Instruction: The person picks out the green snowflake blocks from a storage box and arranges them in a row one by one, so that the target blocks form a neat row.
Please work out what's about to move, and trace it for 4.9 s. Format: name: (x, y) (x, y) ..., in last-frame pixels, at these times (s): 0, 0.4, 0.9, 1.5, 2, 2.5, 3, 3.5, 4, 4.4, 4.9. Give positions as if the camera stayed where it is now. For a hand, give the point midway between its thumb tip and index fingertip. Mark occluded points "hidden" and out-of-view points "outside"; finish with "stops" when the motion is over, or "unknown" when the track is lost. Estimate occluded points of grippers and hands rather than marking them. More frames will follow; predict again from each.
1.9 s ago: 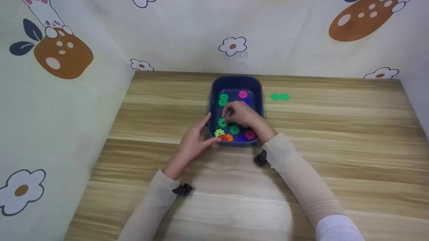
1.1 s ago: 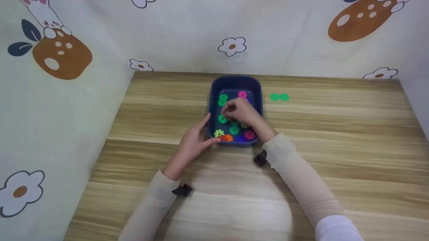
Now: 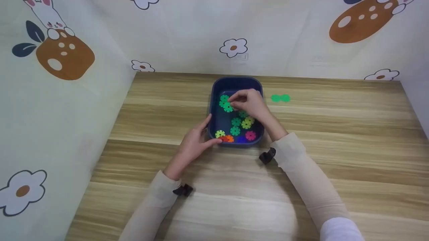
green snowflake block: (229, 106) (245, 96) (272, 88) (293, 90) (296, 95) (295, 98) stops
right hand: (227, 105) (246, 94) (272, 88) (295, 91) (298, 95) (297, 98) (299, 97) (300, 94) (298, 92) (293, 90) (285, 89)

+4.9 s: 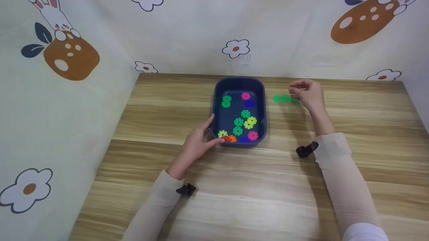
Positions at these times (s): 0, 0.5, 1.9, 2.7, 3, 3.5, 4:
green snowflake block: (237, 131) (237, 131) (237, 131) (235, 134) (231, 134) (229, 133) (227, 130)
right hand: (288, 89) (280, 89) (250, 99) (229, 129) (231, 135) (230, 134) (227, 130)

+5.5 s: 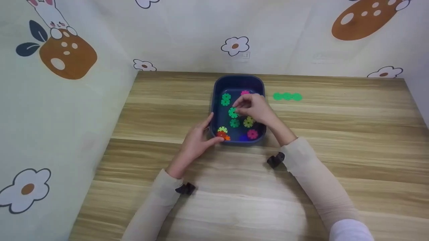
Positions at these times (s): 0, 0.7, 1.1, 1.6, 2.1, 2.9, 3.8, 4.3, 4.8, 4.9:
green snowflake block: (233, 112) (259, 93) (276, 87) (294, 87) (306, 89) (310, 93) (307, 97) stops
right hand: (232, 111) (259, 92) (277, 86) (295, 87) (307, 89) (310, 93) (309, 98) (310, 97) stops

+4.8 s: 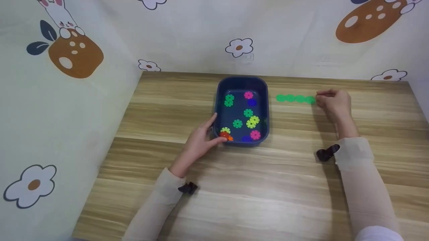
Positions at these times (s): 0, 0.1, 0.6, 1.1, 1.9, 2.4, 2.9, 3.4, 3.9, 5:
right hand: (314, 98) (314, 97) (310, 96) (302, 95) (288, 94) (273, 95) (253, 100) (235, 109) (233, 126) (230, 127)

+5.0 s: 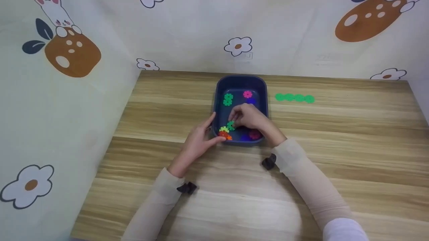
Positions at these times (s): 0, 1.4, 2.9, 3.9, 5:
green snowflake block: (231, 125) (239, 105) (292, 88) (322, 93) (323, 99)
right hand: (229, 126) (238, 105) (290, 88) (322, 93) (324, 99)

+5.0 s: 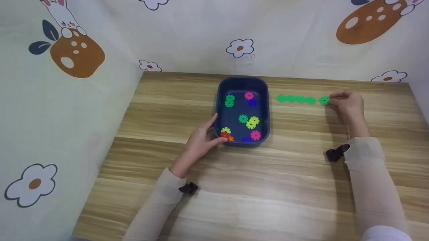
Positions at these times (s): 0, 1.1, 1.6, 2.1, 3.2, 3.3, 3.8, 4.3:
right hand: (325, 101) (318, 90) (301, 83) (277, 80) (241, 90) (239, 91) (235, 96) (230, 100)

